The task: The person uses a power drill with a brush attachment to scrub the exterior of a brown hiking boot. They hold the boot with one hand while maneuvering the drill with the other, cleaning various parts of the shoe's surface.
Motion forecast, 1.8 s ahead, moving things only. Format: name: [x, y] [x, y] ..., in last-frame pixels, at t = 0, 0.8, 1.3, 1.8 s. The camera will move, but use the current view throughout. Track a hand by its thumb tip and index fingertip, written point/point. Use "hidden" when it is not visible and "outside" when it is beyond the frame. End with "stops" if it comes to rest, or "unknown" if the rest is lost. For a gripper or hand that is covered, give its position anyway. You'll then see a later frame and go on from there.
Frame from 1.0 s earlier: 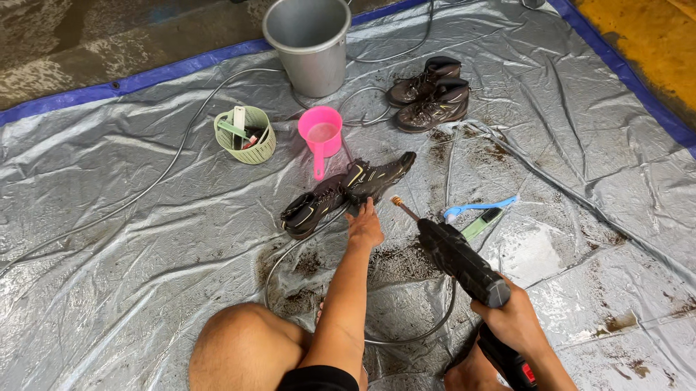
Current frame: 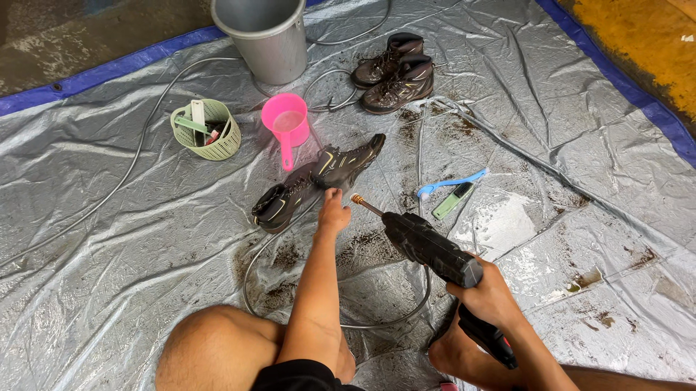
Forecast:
left hand: [348, 208]/[340, 190] [333, 192]/[328, 187] [335, 187]/[329, 185] [336, 187]/[330, 185]

